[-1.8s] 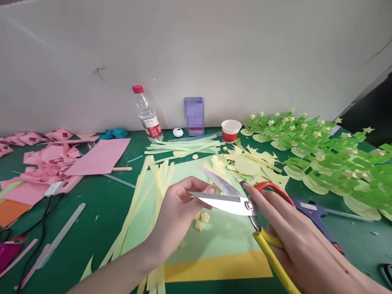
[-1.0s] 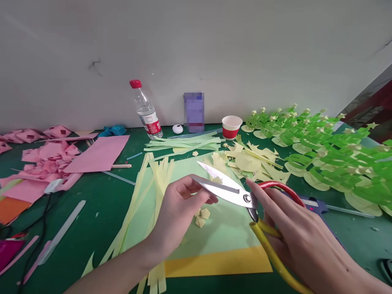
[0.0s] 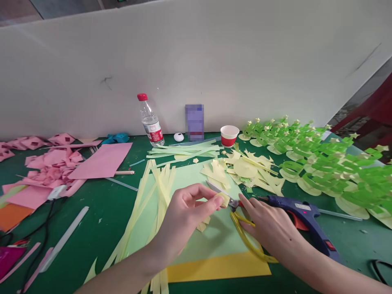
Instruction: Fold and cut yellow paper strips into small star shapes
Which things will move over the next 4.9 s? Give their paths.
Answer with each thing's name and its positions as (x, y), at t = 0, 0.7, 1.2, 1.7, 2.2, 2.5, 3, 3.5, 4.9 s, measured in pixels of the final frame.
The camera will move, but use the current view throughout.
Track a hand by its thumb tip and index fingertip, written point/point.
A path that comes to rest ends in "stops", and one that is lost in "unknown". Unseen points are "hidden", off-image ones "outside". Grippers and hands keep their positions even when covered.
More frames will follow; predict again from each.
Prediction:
folded yellow paper pentagon: (223, 200) (234, 218) (239, 226) (244, 220) (244, 215) (245, 214) (248, 212) (250, 216) (247, 214)
left hand: (224, 197)/(221, 208) (234, 216)/(235, 234) (236, 222)/(217, 253) (243, 212)/(234, 243) (242, 208)/(241, 216) (241, 213)/(242, 215) (245, 219)/(244, 214) (242, 216)/(247, 221) (239, 208)/(233, 228)
right hand: (245, 215)/(238, 200) (231, 222)/(240, 242) (240, 227)/(256, 263) (242, 228)/(235, 215) (243, 214)/(236, 213) (243, 214)/(236, 211) (245, 214)/(236, 211) (246, 215)/(229, 213) (242, 219)/(233, 213)

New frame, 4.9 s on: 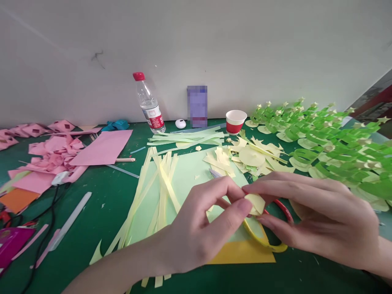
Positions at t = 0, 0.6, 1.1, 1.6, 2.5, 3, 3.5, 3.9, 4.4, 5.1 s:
folded yellow paper pentagon: (255, 204) (251, 195) (242, 193) (239, 195) (207, 222) stops
long yellow paper strip: (168, 181) (168, 181) (168, 181) (168, 181) (174, 199) (178, 200) (176, 203) (210, 206) hidden hidden
left hand: (250, 199)/(242, 221) (241, 190)/(246, 206) (237, 194)/(245, 199) (241, 189)/(240, 209) (159, 164)/(168, 166) (162, 170)/(163, 173) (156, 169)/(157, 176) (198, 191)/(204, 198) (188, 174)/(196, 176) (209, 169)/(247, 155)
right hand: (253, 211)/(243, 204) (250, 193)/(249, 193) (244, 193)/(246, 202) (241, 191)/(243, 202) (231, 232)/(219, 243) unknown

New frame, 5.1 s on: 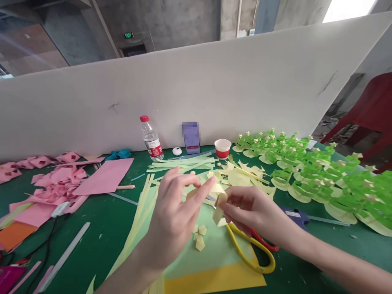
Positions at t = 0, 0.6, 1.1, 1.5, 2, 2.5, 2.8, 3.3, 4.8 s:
long yellow paper strip: (220, 202) (230, 196) (212, 194) (212, 194) (219, 196) (220, 197) (223, 200) (219, 200) (220, 206)
left hand: (193, 191)/(215, 181) (229, 208)/(231, 200) (217, 199)/(217, 198) (224, 199)/(223, 207) (224, 205)/(238, 213) (207, 202)/(222, 190) (224, 203)/(228, 204) (218, 205)/(229, 195) (224, 209)/(224, 206)
right hand: (216, 209)/(229, 221) (218, 209)/(230, 202) (223, 211)/(230, 225) (222, 211)/(226, 205) (216, 207)/(224, 204) (220, 202)/(227, 201) (221, 202)/(224, 194) (221, 198)/(228, 207) (229, 211)/(237, 221)

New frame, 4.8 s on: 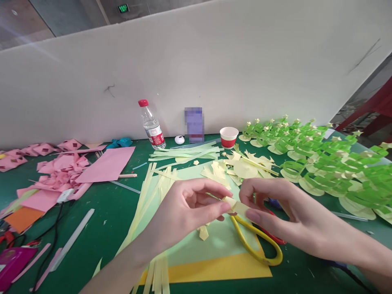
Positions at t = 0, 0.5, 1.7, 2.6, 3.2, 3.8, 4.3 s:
long yellow paper strip: (236, 207) (236, 215) (234, 200) (236, 202) (237, 205) (239, 217) (235, 211)
left hand: (235, 205)/(235, 202) (237, 212)/(234, 214) (241, 204)/(241, 198) (239, 201)/(235, 193) (238, 206)/(235, 214) (237, 200)/(236, 213) (232, 194)/(232, 205)
right hand: (240, 208)/(249, 219) (243, 211)/(249, 228) (239, 196)/(240, 212) (236, 200)/(250, 228) (234, 205)/(255, 232) (228, 209)/(237, 234) (231, 202)/(236, 226)

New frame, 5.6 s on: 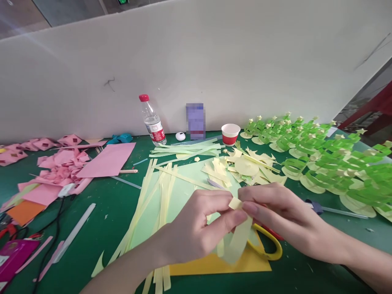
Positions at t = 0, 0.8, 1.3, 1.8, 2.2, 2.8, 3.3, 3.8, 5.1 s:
long yellow paper strip: (239, 209) (236, 196) (233, 197) (235, 199) (238, 215) (240, 212) (245, 212) (245, 211) (244, 226)
left hand: (246, 208)/(222, 232) (238, 193)/(253, 210) (242, 201)/(241, 213) (245, 202)/(244, 213) (253, 223)/(248, 230) (255, 220)/(247, 234) (248, 212)/(242, 237) (249, 216)/(239, 236) (241, 205)/(242, 225)
right hand: (235, 202)/(260, 228) (232, 207)/(260, 231) (235, 212)/(257, 234) (236, 214)/(249, 236) (244, 211)/(259, 226) (248, 209)/(273, 232) (247, 203)/(271, 227) (250, 197)/(270, 224) (243, 221)/(268, 242)

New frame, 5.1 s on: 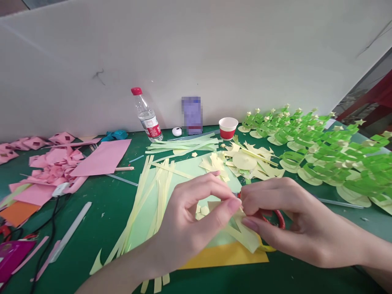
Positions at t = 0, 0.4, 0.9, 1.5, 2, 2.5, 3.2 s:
long yellow paper strip: (241, 222) (247, 221) (247, 235) (245, 215) (242, 220) (240, 209) (239, 207)
left hand: (238, 200)/(239, 222) (237, 207)/(239, 229) (237, 220)/(232, 239) (238, 203)/(228, 225) (239, 206)/(230, 223) (237, 208)/(224, 230) (229, 190)/(224, 219)
right hand: (240, 217)/(266, 239) (248, 222)/(279, 237) (237, 229)/(267, 244) (239, 207)/(273, 228) (234, 211)/(247, 229) (229, 206)/(250, 226) (230, 204)/(243, 220)

